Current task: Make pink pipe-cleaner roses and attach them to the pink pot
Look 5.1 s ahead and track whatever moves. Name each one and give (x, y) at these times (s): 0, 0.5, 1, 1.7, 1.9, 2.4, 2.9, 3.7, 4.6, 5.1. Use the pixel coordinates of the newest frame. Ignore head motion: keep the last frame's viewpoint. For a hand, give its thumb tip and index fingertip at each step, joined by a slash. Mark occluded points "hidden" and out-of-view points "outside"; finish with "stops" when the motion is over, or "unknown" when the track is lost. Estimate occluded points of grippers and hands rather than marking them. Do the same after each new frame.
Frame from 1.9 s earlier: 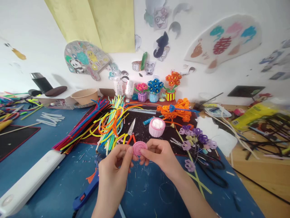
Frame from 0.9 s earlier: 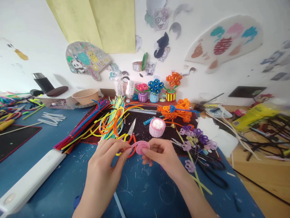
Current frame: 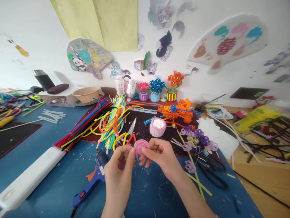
pink pipe-cleaner coil: (142, 147) (142, 146) (142, 146) (141, 151) (140, 152) (142, 151) (143, 149) (142, 148) (146, 146) (153, 140)
left hand: (136, 150)/(135, 153) (137, 149)/(136, 150) (139, 151)/(138, 150) (137, 154)/(137, 157) (136, 153)/(136, 158) (138, 154)/(138, 159) (139, 154)/(138, 158) (136, 151)/(135, 154) (141, 150)/(139, 150) (151, 139)/(148, 142)
right hand: (140, 149)/(145, 154) (141, 148)/(146, 153) (141, 149)/(146, 155) (146, 149)/(146, 156) (144, 154)/(143, 153) (142, 156)/(142, 155) (142, 154)/(144, 153) (142, 152)/(144, 152) (145, 147)/(147, 152) (151, 143)/(153, 145)

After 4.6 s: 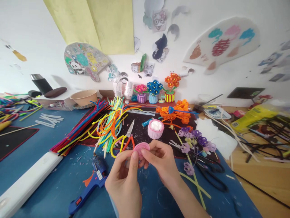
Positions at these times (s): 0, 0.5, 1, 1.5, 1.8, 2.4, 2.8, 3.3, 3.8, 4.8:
pink pipe-cleaner coil: (142, 150) (150, 143) (155, 138) (151, 138) stops
left hand: (137, 154)/(135, 154) (147, 142)/(145, 145) (152, 137)/(150, 140) (148, 136)/(147, 140) (145, 136)/(144, 137) (147, 138)/(147, 138) (148, 139)/(148, 138) (149, 139)/(150, 139) stops
right hand: (141, 150)/(143, 156) (147, 146)/(150, 148) (151, 140)/(152, 142) (149, 137)/(148, 141) (155, 136)/(153, 136) (153, 137)/(150, 137) (153, 137)/(151, 138) (155, 139)/(152, 140) stops

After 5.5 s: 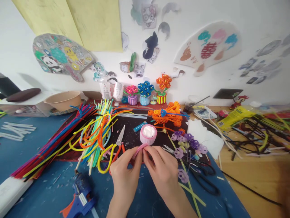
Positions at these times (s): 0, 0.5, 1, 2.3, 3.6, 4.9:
pink pipe-cleaner coil: (141, 148) (143, 149) (142, 148) (142, 151) (145, 150) (143, 154)
left hand: (140, 152)/(142, 150) (141, 152)/(143, 150) (140, 151)/(144, 149) (144, 151)/(146, 156) (142, 152)/(142, 153) (140, 152)/(140, 154)
right hand: (147, 151)/(143, 151) (149, 151)/(144, 154) (147, 151)/(144, 151) (144, 149)/(144, 151) (145, 151)/(145, 153) (141, 160)/(144, 158)

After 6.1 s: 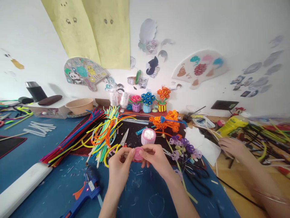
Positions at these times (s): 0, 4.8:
pink pipe-cleaner coil: (139, 154) (123, 173)
right hand: (137, 151)/(135, 152) (120, 170)/(118, 168)

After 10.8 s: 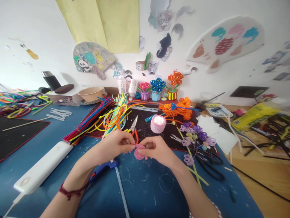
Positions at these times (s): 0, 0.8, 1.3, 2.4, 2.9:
pink pipe-cleaner coil: (140, 152) (140, 145) (140, 143) (141, 139) (141, 139)
left hand: (137, 147)/(133, 150) (138, 144)/(136, 147) (138, 140)/(136, 141) (136, 141)/(136, 143) (130, 139)/(131, 135)
right hand: (135, 151)/(137, 151) (138, 145)/(140, 145) (139, 142)/(141, 142) (140, 139)/(141, 140) (140, 140)/(141, 140)

